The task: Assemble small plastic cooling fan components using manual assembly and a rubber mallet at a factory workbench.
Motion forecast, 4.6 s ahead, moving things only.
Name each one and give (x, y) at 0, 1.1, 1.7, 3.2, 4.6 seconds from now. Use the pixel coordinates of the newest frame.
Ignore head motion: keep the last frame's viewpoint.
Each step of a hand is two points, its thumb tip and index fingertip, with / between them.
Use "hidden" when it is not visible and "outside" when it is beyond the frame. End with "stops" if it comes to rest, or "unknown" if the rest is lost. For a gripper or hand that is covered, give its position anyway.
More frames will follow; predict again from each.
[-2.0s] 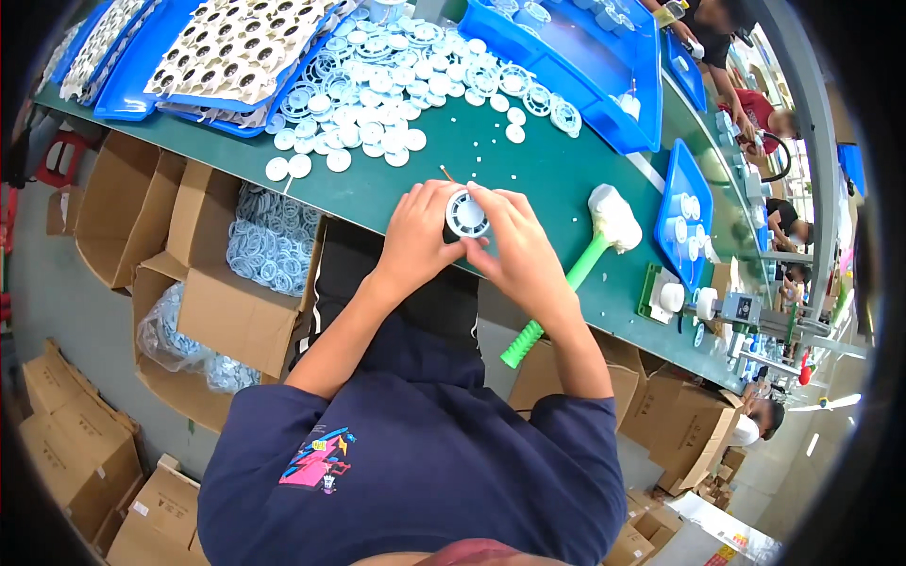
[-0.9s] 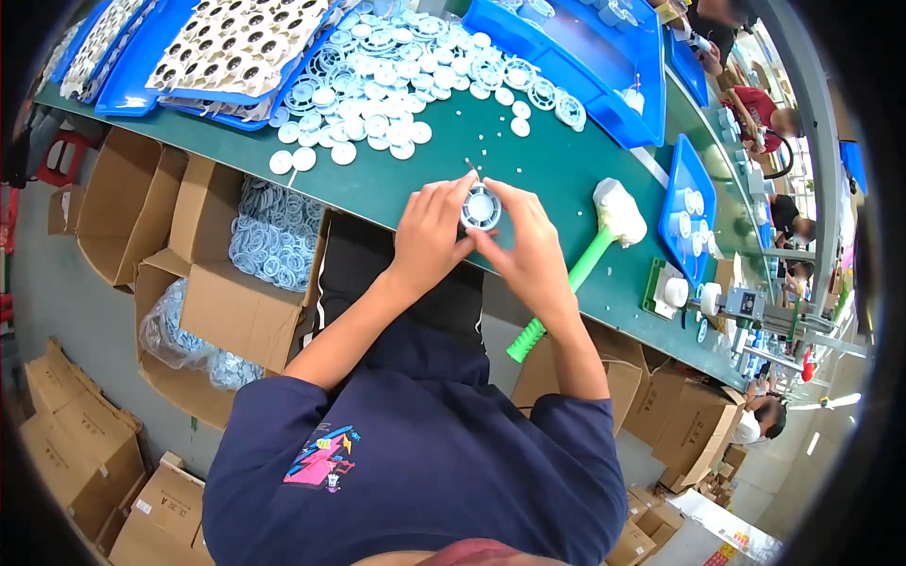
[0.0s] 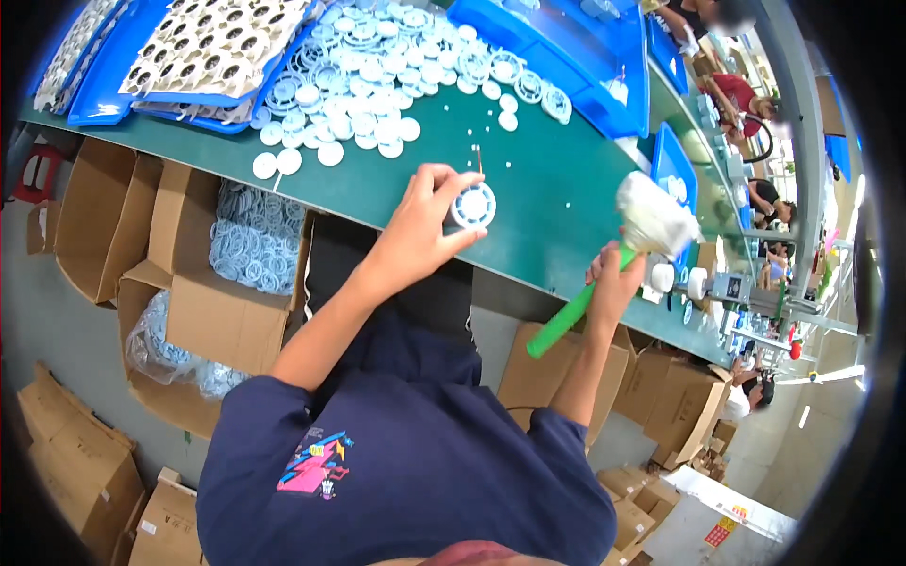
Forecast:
green-handled mallet with wrapped white head: (623, 258) (568, 222) (557, 147) (577, 224) (577, 224)
light blue cylindrical fan housing with wire: (473, 207) (464, 189) (465, 192) (617, 192) (652, 191)
bunch of light blue fan housings with wires: hidden hidden hidden (538, 5) (501, 12)
left hand: (477, 232)/(477, 177) (472, 213)/(453, 141) (468, 216)/(442, 136) (498, 204)/(510, 159) (464, 13)/(489, 14)
right hand: (608, 242)/(608, 233) (551, 232)/(551, 216) (562, 169)/(555, 147) (608, 193)/(630, 184) (655, 182)/(663, 189)

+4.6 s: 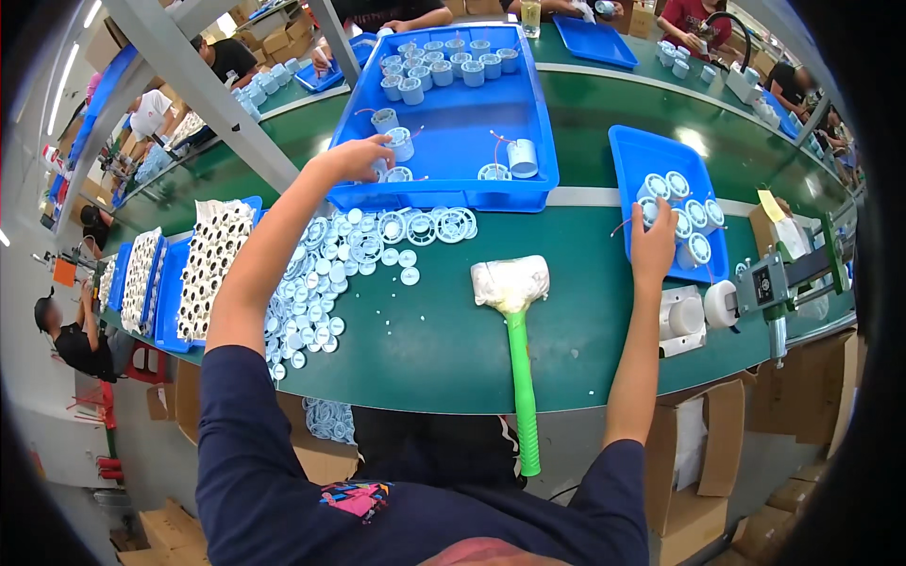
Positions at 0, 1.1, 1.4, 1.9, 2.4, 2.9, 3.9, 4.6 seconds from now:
light blue cylindrical fan housing with wire: hidden hidden hidden hidden hidden (357, 272) (388, 362) (401, 360)
light blue cylindrical fan housing with wire: hidden hidden hidden hidden hidden (385, 248) (392, 320) (392, 320)
bunch of light blue fan housings with wires: (392, 158) (411, 166) (394, 158) (383, 160) (383, 160) (365, 235) (348, 318) (348, 318)
left hand: (368, 181)/(388, 167) (388, 181)/(422, 173) (381, 163)/(400, 149) (367, 170)/(388, 151) (370, 172)/(384, 151) (337, 267)/(365, 238) (411, 369)/(378, 338) (420, 373)/(384, 340)
right hand: (638, 204)/(658, 199) (640, 206)/(664, 204) (638, 206)/(661, 202) (634, 204)/(657, 199) (632, 205)/(662, 201) (458, 275)/(450, 261) (386, 356)/(389, 349) (295, 287)/(310, 277)

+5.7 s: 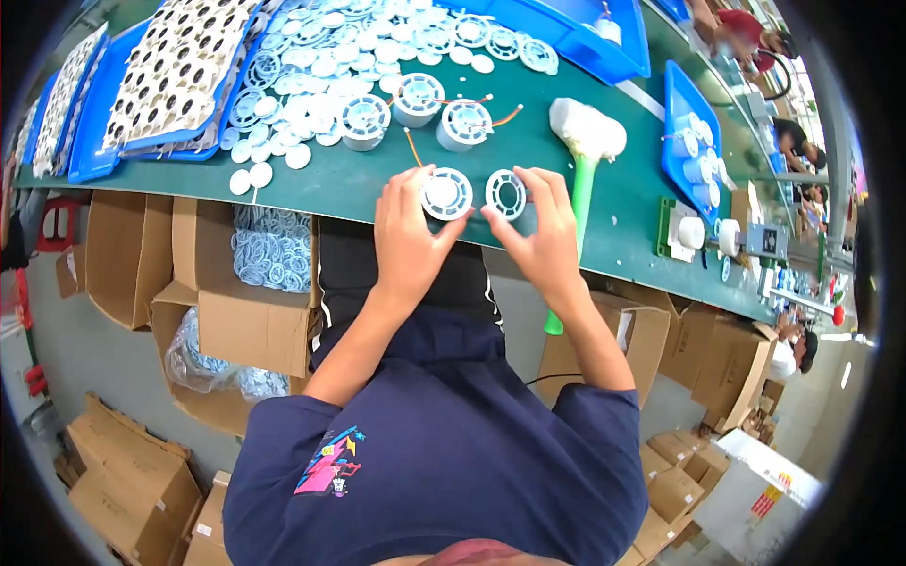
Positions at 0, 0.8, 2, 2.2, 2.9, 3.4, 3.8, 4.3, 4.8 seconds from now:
green-handled mallet with wrapped white head: (583, 184) (583, 184) (627, 246) (619, 245) (644, 200) (618, 166) (635, 158) stops
light blue cylindrical fan housing with wire: (446, 195) (453, 197) (532, 181) (534, 181) (536, 186) (542, 189) (569, 168) (642, 163) (697, 163)
light blue cylindrical fan housing with wire: (463, 125) (463, 125) (463, 125) (463, 125) (463, 125) (463, 125) (473, 139) (494, 171) (511, 186)
light blue spoked ring cover: (505, 194) (458, 193) (531, 179) (530, 178) (525, 181) (536, 183) (560, 164) hidden hidden
left hand: (466, 214)/(432, 169) (468, 213)/(436, 172) (531, 205)/(524, 141) (529, 203)/(526, 141) (523, 192)/(525, 135) (465, 180)/(446, 131) (474, 172)/(459, 112) (488, 203)/(508, 160) (496, 211)/(520, 168)
right hand: (488, 215)/(517, 171) (439, 219)/(462, 170) (632, 254)/(602, 258) (623, 247)/(602, 257) (635, 203)/(632, 227) (600, 175)/(613, 166) (561, 174)/(600, 135) (670, 123)/(691, 120) (504, 75)/(509, 65)

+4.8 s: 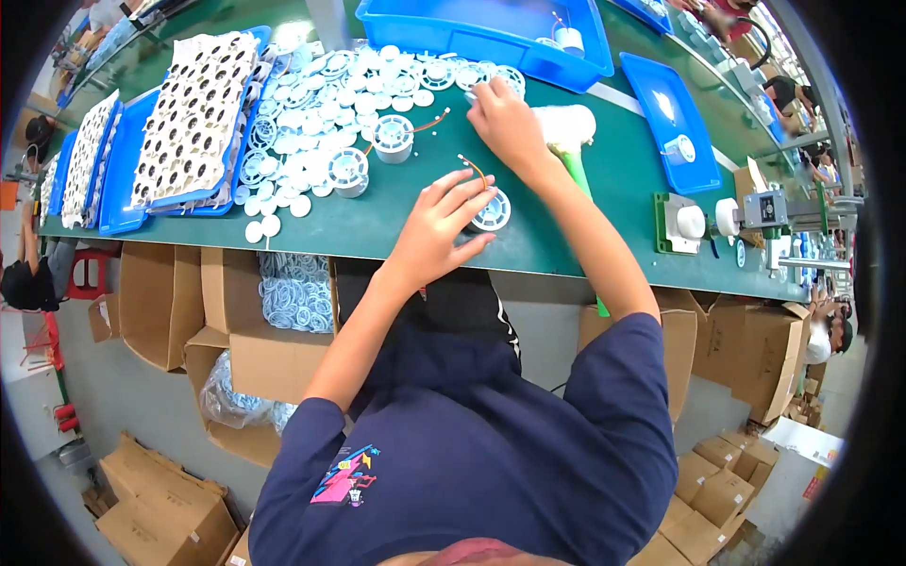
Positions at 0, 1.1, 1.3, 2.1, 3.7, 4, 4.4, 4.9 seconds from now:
green-handled mallet with wrapped white head: (576, 173) (576, 173) (576, 173) (576, 173) (576, 173) (579, 174) (580, 232) (575, 228)
light blue spoked ring cover: hidden (510, 86) (510, 83) (516, 86) (490, 205) stops
left hand: (483, 236)/(496, 192) (500, 234)/(475, 185) (507, 230)/(477, 186) (503, 228)/(479, 188) (507, 228)/(483, 183) (502, 230)/(484, 180) (494, 225)/(474, 164) (490, 225)/(475, 164)
right hand: (475, 107)/(478, 96) (493, 102)/(523, 84) (498, 97)/(519, 78) (502, 104)/(524, 84) (508, 200)/(541, 164) (585, 177)/(593, 166) (595, 230)/(582, 235) (588, 229)/(579, 229)

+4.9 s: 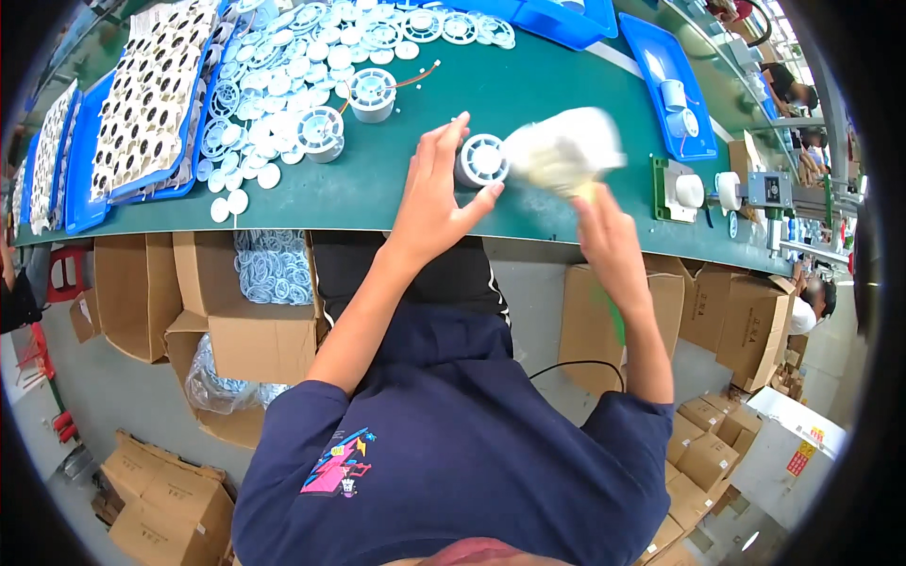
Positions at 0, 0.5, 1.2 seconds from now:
green-handled mallet with wrapped white head: (586, 195) (574, 152) (568, 127)
left hand: (481, 187)/(463, 120) (481, 182)/(456, 114) (456, 175)/(438, 129)
right hand: (588, 193)/(576, 191) (573, 157)/(573, 148) (563, 143)/(571, 119)

